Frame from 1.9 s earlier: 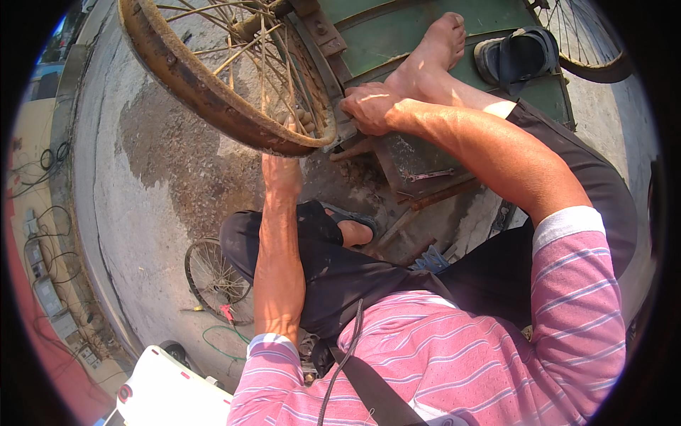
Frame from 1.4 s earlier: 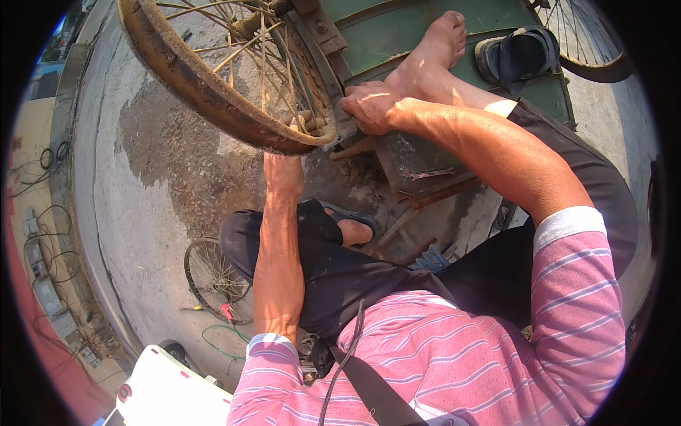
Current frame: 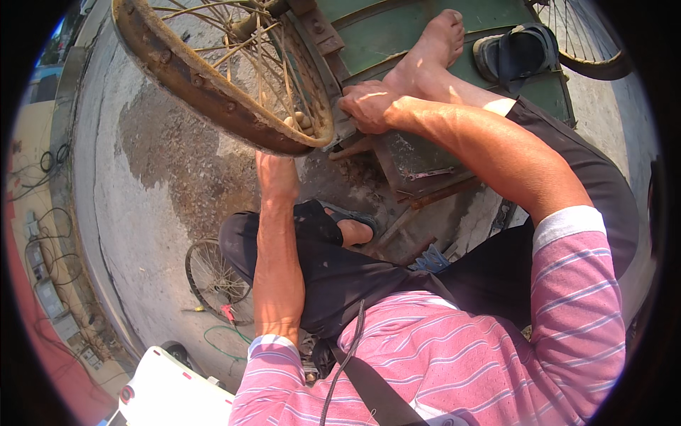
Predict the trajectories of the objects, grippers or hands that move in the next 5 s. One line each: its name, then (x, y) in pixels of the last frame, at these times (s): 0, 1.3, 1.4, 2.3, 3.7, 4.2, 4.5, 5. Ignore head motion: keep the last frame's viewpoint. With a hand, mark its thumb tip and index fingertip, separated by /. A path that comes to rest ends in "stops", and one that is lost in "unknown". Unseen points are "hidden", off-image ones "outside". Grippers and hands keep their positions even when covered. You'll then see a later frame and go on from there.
left hand: (285, 122)/(294, 117) (278, 124)/(287, 116) (277, 124)/(287, 115) (247, 132)/(264, 113) (260, 131)/(272, 114) (264, 129)/(277, 117) (267, 128)/(278, 115) (278, 125)/(281, 113)

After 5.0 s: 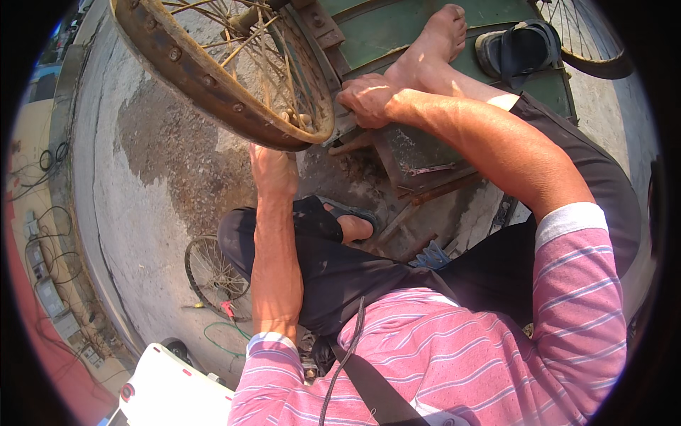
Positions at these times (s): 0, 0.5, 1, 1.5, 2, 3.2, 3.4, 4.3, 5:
left hand: (277, 120)/(280, 107) (284, 118)/(284, 112) (278, 115)/(283, 112) (284, 117)/(286, 113) (285, 117)/(287, 113) (290, 119)/(288, 115) (289, 117)/(288, 112) (293, 116)/(295, 111) (297, 117)/(296, 111)

